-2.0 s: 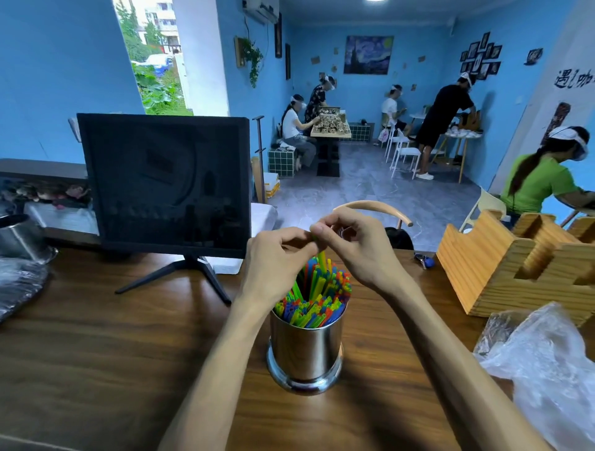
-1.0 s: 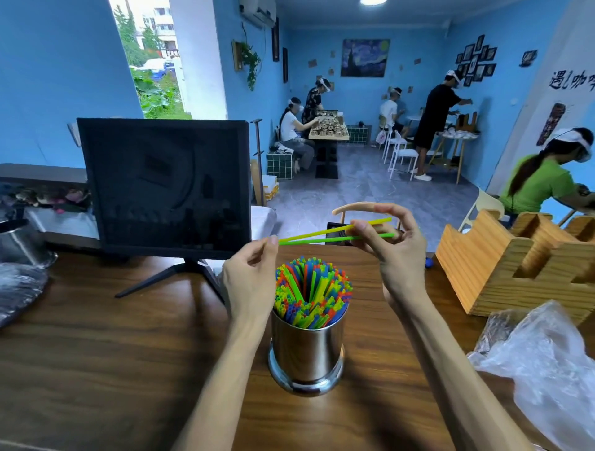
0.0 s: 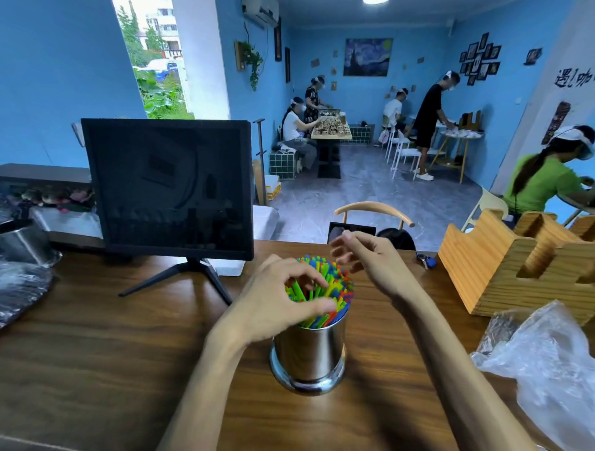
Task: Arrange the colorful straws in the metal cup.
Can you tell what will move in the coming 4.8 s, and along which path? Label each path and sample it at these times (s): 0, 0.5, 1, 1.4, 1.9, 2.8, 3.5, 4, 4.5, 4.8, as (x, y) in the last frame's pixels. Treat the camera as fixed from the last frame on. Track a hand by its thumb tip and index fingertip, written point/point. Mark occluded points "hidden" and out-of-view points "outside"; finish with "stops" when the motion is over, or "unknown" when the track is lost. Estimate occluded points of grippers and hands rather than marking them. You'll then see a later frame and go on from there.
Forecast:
bunch of colorful straws: (319, 292) (320, 289) (319, 289) (308, 290) (304, 289) stops
yellow straw: hidden hidden hidden hidden hidden hidden hidden hidden (304, 265) (297, 248)
left hand: (335, 304)/(325, 286) (325, 298)/(326, 284) (320, 293)/(323, 285) (313, 277)/(297, 245) (283, 282)/(278, 245) (294, 276)/(302, 257) (298, 271)/(303, 263) (294, 268)/(299, 264) (298, 249)/(299, 254) (291, 223)/(295, 222)
right hand: (342, 238)/(332, 245) (338, 271)/(337, 272) (335, 272)/(334, 269) (332, 279)/(332, 269) (331, 285)/(331, 260) (310, 285)/(303, 273) (315, 274)/(304, 273) (318, 257)/(312, 244) (330, 264)/(317, 245) (330, 252)/(323, 237)

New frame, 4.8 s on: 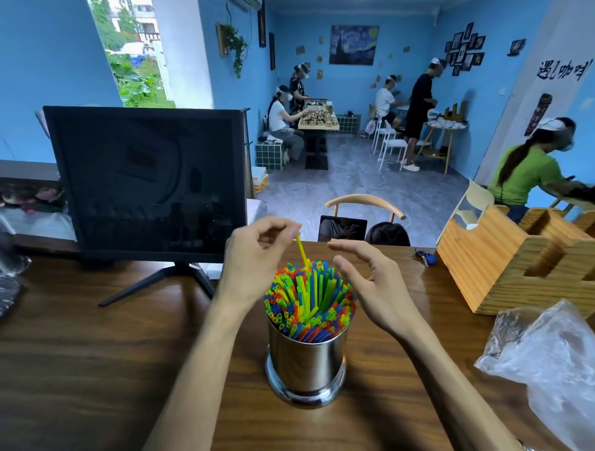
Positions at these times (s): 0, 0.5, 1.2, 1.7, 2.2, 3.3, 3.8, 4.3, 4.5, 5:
yellow straw: (303, 256) (294, 225) (322, 295) hidden hidden hidden hidden hidden hidden hidden
orange and yellow straw pair: hidden hidden hidden hidden (286, 230) (332, 265) (323, 278) (280, 222) (316, 235) (337, 269)
left hand: (295, 227)/(301, 227) (228, 199)/(240, 200) (279, 260)/(278, 268) (292, 255)/(291, 262) (245, 190)/(253, 190) (294, 257)/(297, 263) (323, 273)/(325, 267) (275, 214)/(271, 208) (288, 237)/(282, 228) (296, 259)/(301, 260)
right hand: (338, 258)/(330, 242) (353, 252)/(352, 245) (320, 279)/(324, 276) (323, 287)/(321, 281) (310, 263)/(302, 246) (332, 236)/(342, 215) (319, 255)/(324, 233) (325, 256)/(316, 244) (364, 238)/(355, 238) (331, 252)/(339, 230)

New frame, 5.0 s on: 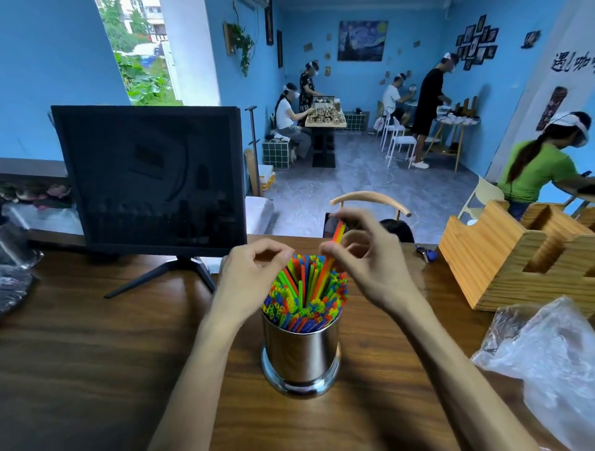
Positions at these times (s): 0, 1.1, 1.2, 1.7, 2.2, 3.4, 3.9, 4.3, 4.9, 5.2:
green straw: hidden hidden hidden hidden hidden (286, 224) (264, 246) (295, 278) hidden hidden
yellow straw: hidden hidden hidden hidden hidden (305, 191) (329, 224) (335, 249) hidden hidden
left hand: (288, 251)/(292, 252) (294, 257)/(294, 259) (297, 258)/(297, 258) (303, 267)/(299, 269) (311, 268)/(307, 265) (231, 202)/(220, 192) (223, 191)/(209, 171) (295, 249)/(292, 225) (290, 249)/(287, 260) (288, 223)/(293, 231)
right hand: (321, 244)/(329, 223) (312, 257)/(298, 260) (312, 258)/(299, 260) (314, 263)/(307, 255) (318, 263)/(309, 254) (336, 229)/(333, 227) (358, 223)/(364, 218) (339, 220)/(350, 200) (316, 250)/(318, 264) (298, 255)/(295, 250)

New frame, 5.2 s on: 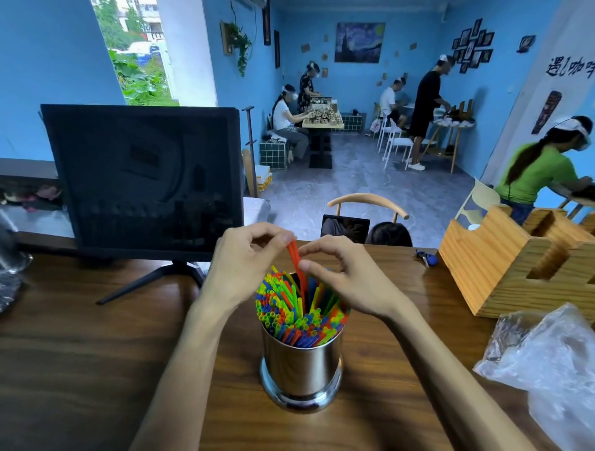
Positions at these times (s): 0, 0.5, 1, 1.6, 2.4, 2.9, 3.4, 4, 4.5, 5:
bunch of colorful straws: (300, 311) (300, 311) (300, 311) (300, 311) (300, 311) (300, 311) (309, 302) (309, 306) (297, 304) (294, 309)
orange straw: (297, 263) (298, 211) (313, 206) (262, 193) (337, 243) (310, 286) hidden hidden hidden hidden
orange straw: (299, 266) (298, 217) (313, 213) (302, 253) hidden hidden hidden hidden hidden hidden
left hand: (289, 231)/(294, 238) (223, 203)/(235, 203) (236, 214)/(245, 212) (176, 173)/(187, 172) (311, 257)/(301, 256) (305, 273)/(300, 273) (317, 302)/(319, 296) (313, 302)/(313, 299) (287, 293)/(289, 306) (273, 280)/(289, 279)
right hand: (300, 263)/(296, 258) (351, 219)/(343, 220) (361, 195)/(381, 175) (326, 222)/(324, 195) (368, 211)/(380, 202) (316, 264)/(307, 260) (319, 320)/(305, 285) (312, 317)/(312, 287) (324, 299)/(319, 272) (331, 298)/(339, 262)

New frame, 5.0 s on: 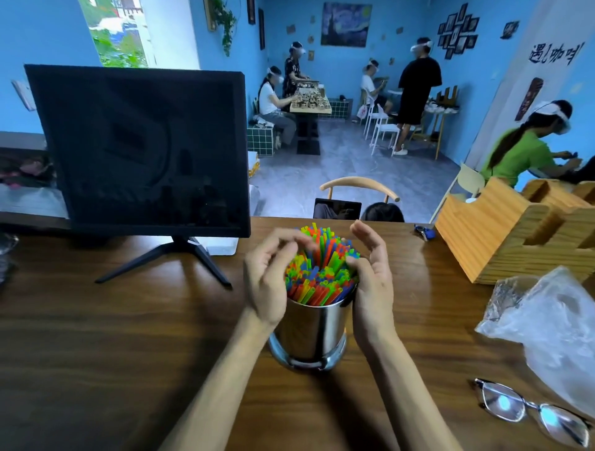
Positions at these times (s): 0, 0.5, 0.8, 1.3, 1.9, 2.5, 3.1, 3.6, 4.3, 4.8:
green straw: hidden hidden hidden (297, 212) (289, 196) (287, 211) (317, 217) (336, 213) (333, 223) (280, 194)
yellow straw: hidden hidden hidden (299, 211) (282, 213) (279, 221) (318, 212) (336, 210) (320, 223) (284, 230)
left hand: (293, 243)/(308, 241) (295, 228)/(293, 231) (298, 221)/(290, 229) (294, 157)/(293, 152) (217, 166)/(218, 166) (214, 184)/(215, 186) (252, 209)/(250, 213) (272, 217)/(284, 242) (320, 240)/(318, 237) (295, 188)/(305, 183)
right hand: (350, 261)/(356, 226) (351, 258)/(345, 238) (351, 258)/(345, 242) (319, 224)/(318, 201) (340, 237)/(339, 210) (330, 255)/(334, 222) (375, 216)/(388, 197) (387, 191)/(400, 183) (342, 196)/(350, 184) (346, 225)/(354, 224)

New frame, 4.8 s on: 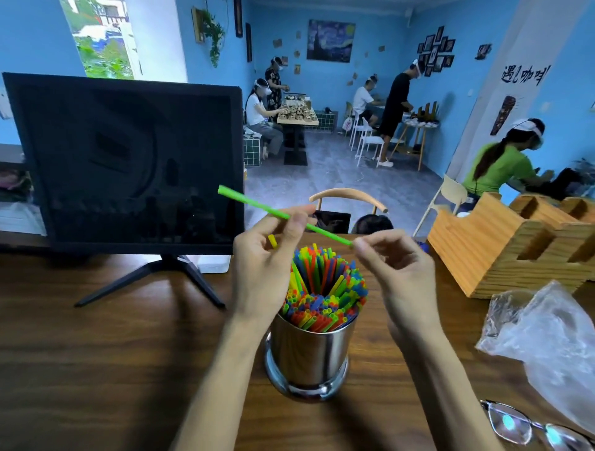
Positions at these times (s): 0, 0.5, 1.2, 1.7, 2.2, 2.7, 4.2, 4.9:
green straw: (285, 216) (340, 247) (316, 236) hidden hidden hidden hidden hidden
blue straw: hidden hidden hidden hidden hidden (310, 214) (273, 231) (359, 220)
left hand: (303, 210)/(312, 204) (314, 253)/(323, 227) (328, 241)/(339, 204) (340, 257)/(338, 231) (332, 238)/(337, 230) (277, 201)/(276, 197) (255, 197)/(226, 181) (293, 230)/(265, 242)
right hand: (354, 248)/(362, 246) (337, 241)/(334, 235) (322, 245)/(308, 236) (328, 235)/(326, 237) (318, 220)/(316, 213) (363, 227)/(355, 230) (315, 279)/(323, 276) (373, 220)/(365, 219)

